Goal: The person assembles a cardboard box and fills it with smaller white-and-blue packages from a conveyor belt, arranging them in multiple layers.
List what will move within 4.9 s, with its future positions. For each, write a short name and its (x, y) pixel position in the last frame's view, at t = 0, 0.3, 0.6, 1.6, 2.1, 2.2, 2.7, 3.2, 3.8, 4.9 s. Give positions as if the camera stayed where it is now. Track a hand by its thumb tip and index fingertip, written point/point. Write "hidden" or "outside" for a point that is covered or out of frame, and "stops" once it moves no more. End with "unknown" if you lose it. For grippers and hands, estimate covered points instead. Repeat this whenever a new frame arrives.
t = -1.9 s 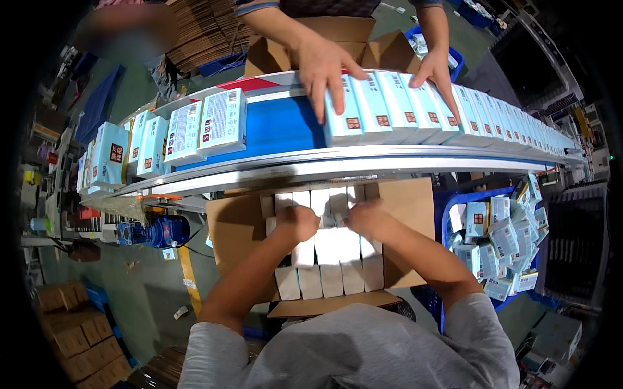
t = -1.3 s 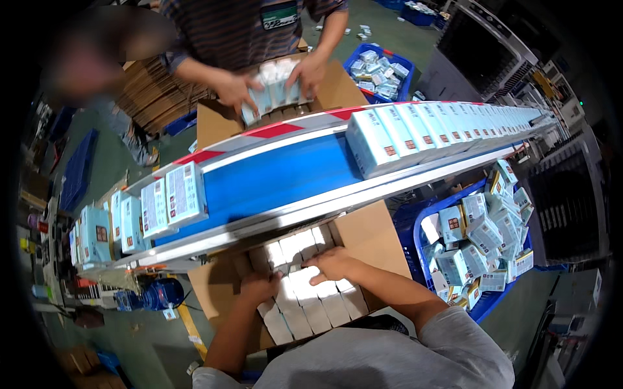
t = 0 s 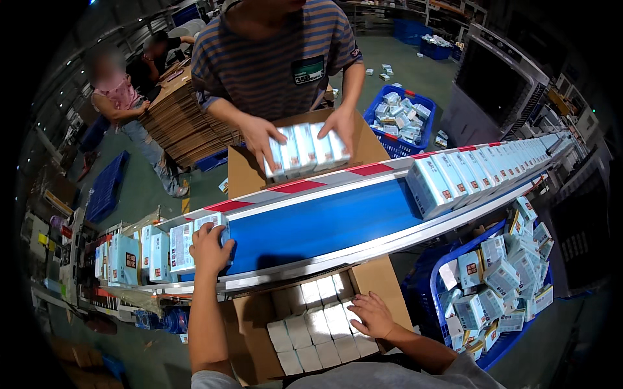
white-and-blue tissue pack: hidden hidden hidden (367, 207) (367, 207) (367, 207) (292, 221) (315, 216) (275, 225) (233, 231)
row of white-and-blue tissue packs: hidden hidden hidden hidden hidden hidden (377, 196) (356, 205) (310, 214) (300, 212)
left hand: (231, 245)/(222, 230) (228, 245)/(222, 231) (222, 247)/(218, 231) (317, 226)/(314, 232) (276, 236)/(271, 232) (263, 238)/(260, 235) (305, 228)/(272, 207) (322, 227)/(294, 198) (285, 225)/(265, 210) (239, 235)/(230, 209)
right hand: (353, 320)/(351, 309) (354, 320)/(351, 310) (373, 310)/(374, 304) (457, 211)/(462, 203) (446, 198)/(454, 190) (444, 199)/(452, 190) (426, 192)/(434, 188) (392, 205)/(395, 197) (322, 221)/(344, 181) (340, 226)/(374, 165)

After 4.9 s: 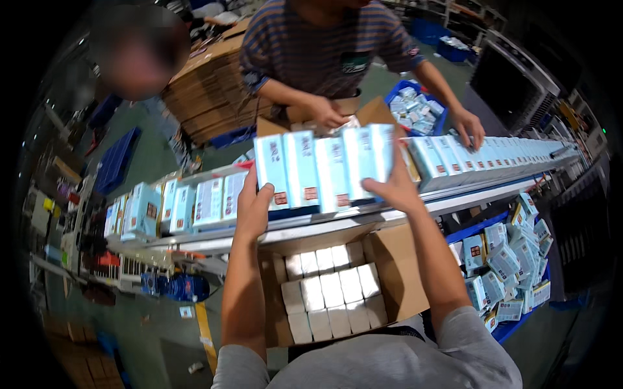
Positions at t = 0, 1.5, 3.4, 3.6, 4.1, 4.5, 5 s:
brown cardboard box: (331, 289) (331, 289) (326, 294) (323, 292) (324, 297) (335, 312) (330, 304)
white-and-blue tissue pack: (273, 173) (283, 278) hidden hidden hidden hidden hidden
row of white-and-blue tissue packs: (327, 169) (321, 267) (324, 276) (324, 276) hidden hidden hidden
left hand: (268, 188)/(259, 166) (292, 297)/(281, 279) (290, 341)/(291, 321) (279, 332)/(269, 318) (304, 322)/(293, 305) (330, 332)/(325, 307) (283, 348)/(284, 347)
right hand: (361, 185)/(392, 136) (352, 274)/(372, 237) (328, 256)/(333, 228) (335, 285)/(335, 259) (348, 307)/(350, 284) (395, 316)/(402, 290) (326, 271)/(331, 257)

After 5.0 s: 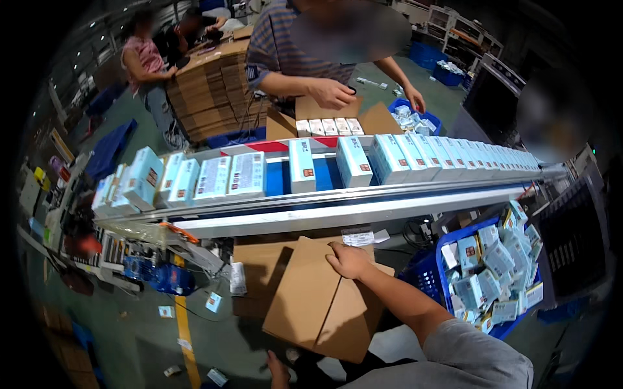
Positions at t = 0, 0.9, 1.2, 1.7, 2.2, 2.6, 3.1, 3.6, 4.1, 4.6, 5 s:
brown cardboard box: (326, 300) (193, 367) (148, 359) (102, 279) (100, 218) (100, 208) (88, 207) hidden hidden hidden hidden
left hand: (271, 346)/(272, 346) outside/(178, 388) outside/(153, 386) (92, 305)/(99, 301) (98, 213)/(95, 203) (98, 208)/(97, 201) (81, 222)/(82, 215) (105, 254)/(108, 253) (151, 352)/(160, 352) (233, 327)/(242, 321) (272, 187)/(270, 162)
right hand: (329, 257)/(334, 246) (173, 321)/(171, 309) (115, 318)/(114, 303) (93, 240)/(99, 232) (112, 206)/(121, 202) (110, 199)/(117, 193) (96, 205)/(105, 202) (141, 305)/(150, 305) unknown

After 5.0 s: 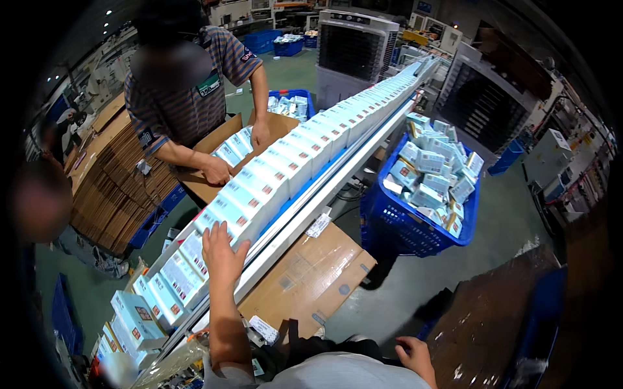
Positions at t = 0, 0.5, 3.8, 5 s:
brown cardboard box: hidden hidden (288, 268) (356, 274)
left hand: (244, 241)/(227, 224) (248, 325)/(231, 321) outside (296, 262)/(279, 278)
right hand: (397, 349)/(399, 341) (402, 217)/(398, 213) (374, 215)/(373, 185) (386, 260)/(372, 251)

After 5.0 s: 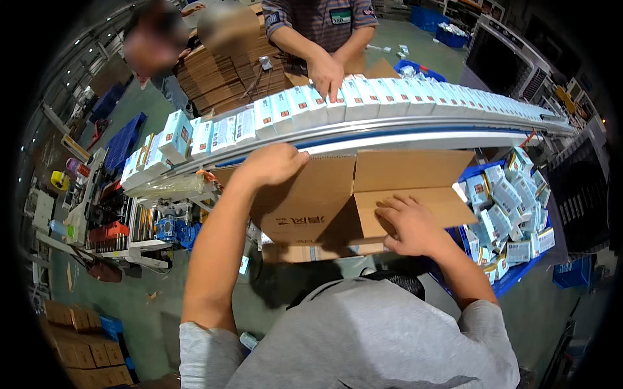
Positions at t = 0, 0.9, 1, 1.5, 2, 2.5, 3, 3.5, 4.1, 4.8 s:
brown cardboard box: (346, 202) (337, 229) (334, 234) (329, 225) (299, 239) (334, 231) (354, 217) (347, 199) stops
white-and-blue tissue pack: hidden (311, 52) (311, 52) (311, 52) (311, 52) (311, 52) (311, 52) (311, 52) (422, 53) hidden
left hand: (310, 156)/(292, 166) (332, 235)/(337, 213) (335, 241)/(344, 219) (303, 276)/(298, 248) (219, 265)/(232, 261) (280, 223)/(277, 213) (305, 242)/(298, 243) (288, 107)/(270, 116) (284, 111)/(271, 109) (282, 112)/(256, 116)
right hand: (390, 229)/(384, 210) (356, 286)/(348, 286) (355, 288)/(353, 283) (359, 216)/(352, 192) (381, 233)/(375, 227) (372, 295)/(365, 289) (402, 213)/(399, 210) (355, 113)/(354, 106) (406, 101)/(417, 93) (374, 116)/(382, 85)

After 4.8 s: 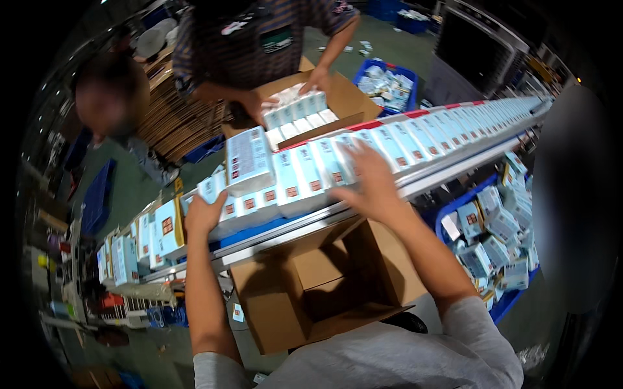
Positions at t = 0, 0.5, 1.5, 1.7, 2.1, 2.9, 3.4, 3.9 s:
white-and-blue tissue pack: (249, 160) (391, 164) hidden hidden hidden hidden hidden hidden
row of white-and-blue tissue packs: (265, 193) (259, 192) (238, 199) (229, 206) (266, 258) (346, 322) (352, 323) (348, 314)
left hand: (228, 194)/(202, 200) (218, 198)/(206, 205) (209, 207)/(192, 197) (191, 237)/(160, 225) (226, 316)/(174, 303) (315, 310)/(312, 311) (321, 307)/(322, 308) (288, 299)/(285, 289)
right hand: (338, 192)/(343, 146) (393, 196)/(405, 153) (235, 188)/(256, 166) (231, 208)/(241, 172) (270, 302)/(287, 217) (355, 302)/(357, 300) (351, 309)/(340, 306) (335, 303)/(336, 299)

